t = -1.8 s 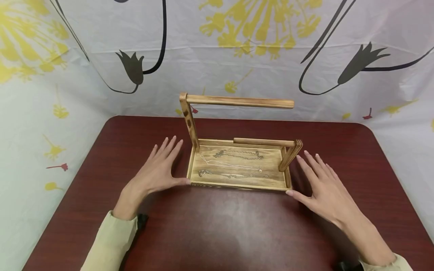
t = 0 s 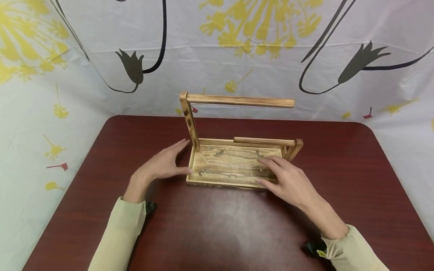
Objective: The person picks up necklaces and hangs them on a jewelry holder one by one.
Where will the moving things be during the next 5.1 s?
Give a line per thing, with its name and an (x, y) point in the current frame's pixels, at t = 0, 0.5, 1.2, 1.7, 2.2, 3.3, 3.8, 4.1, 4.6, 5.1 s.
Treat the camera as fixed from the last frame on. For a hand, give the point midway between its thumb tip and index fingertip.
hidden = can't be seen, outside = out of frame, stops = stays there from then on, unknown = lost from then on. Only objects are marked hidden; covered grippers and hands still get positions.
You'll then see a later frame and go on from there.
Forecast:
right hand: (261, 170) (254, 170) (246, 173) (244, 175) (240, 175) (238, 176) (239, 176) (238, 176) (239, 170) (238, 168)

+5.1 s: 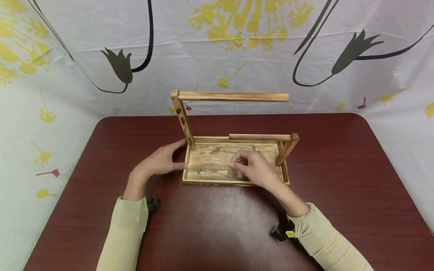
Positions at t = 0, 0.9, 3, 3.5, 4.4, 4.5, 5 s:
thin silver necklace with pendant: (227, 170) (227, 168) (227, 163) (233, 162) (258, 154) (261, 150) (275, 140)
right hand: (235, 166) (234, 165) (240, 156) (247, 151) (275, 135) (278, 133) (297, 128)

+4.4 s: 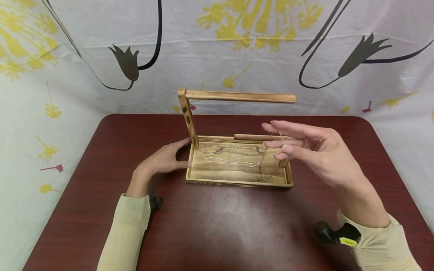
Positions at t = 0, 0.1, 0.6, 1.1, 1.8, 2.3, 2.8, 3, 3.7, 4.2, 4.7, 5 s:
thin silver necklace with pendant: (265, 154) (268, 151) (283, 141) (307, 140) (324, 141) (322, 137) (316, 127) (314, 125) (305, 117) (297, 116) (288, 115) (284, 115)
right hand: (283, 136) (286, 134) (304, 129) (323, 125) (345, 117) (342, 110) (333, 103) (329, 100) (316, 92) (308, 85) (297, 86) (288, 85)

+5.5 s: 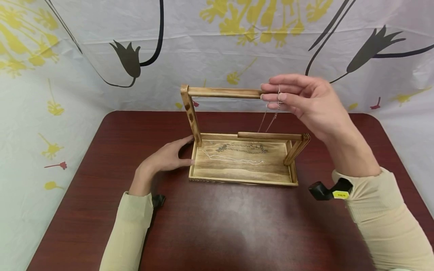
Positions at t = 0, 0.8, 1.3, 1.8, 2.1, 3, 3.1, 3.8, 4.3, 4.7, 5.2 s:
thin silver necklace with pendant: (273, 115) (249, 121) (238, 122) (227, 125) (219, 123) (217, 124) (216, 121) stops
right hand: (277, 89) (251, 98) (234, 101) (222, 104) (216, 103) (218, 104) (222, 102) (241, 101) (249, 108) (256, 116) (261, 130)

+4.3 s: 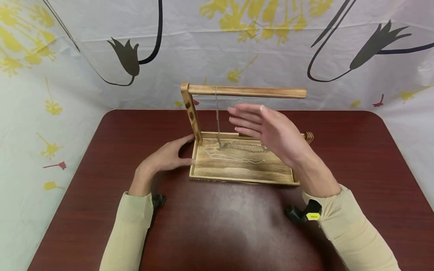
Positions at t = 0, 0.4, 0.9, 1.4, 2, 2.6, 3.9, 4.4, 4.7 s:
right hand: (250, 107) (258, 115) (263, 129) (265, 138) (264, 148) (261, 151) (256, 156) (253, 157) (251, 158)

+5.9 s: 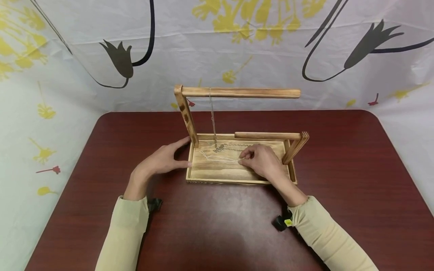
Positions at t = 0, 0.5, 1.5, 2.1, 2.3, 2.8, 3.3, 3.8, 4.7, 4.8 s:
bright silver chain necklace: (229, 160) (229, 160) (229, 161) (231, 160) (234, 160) (238, 160) (239, 161) (244, 162) stops

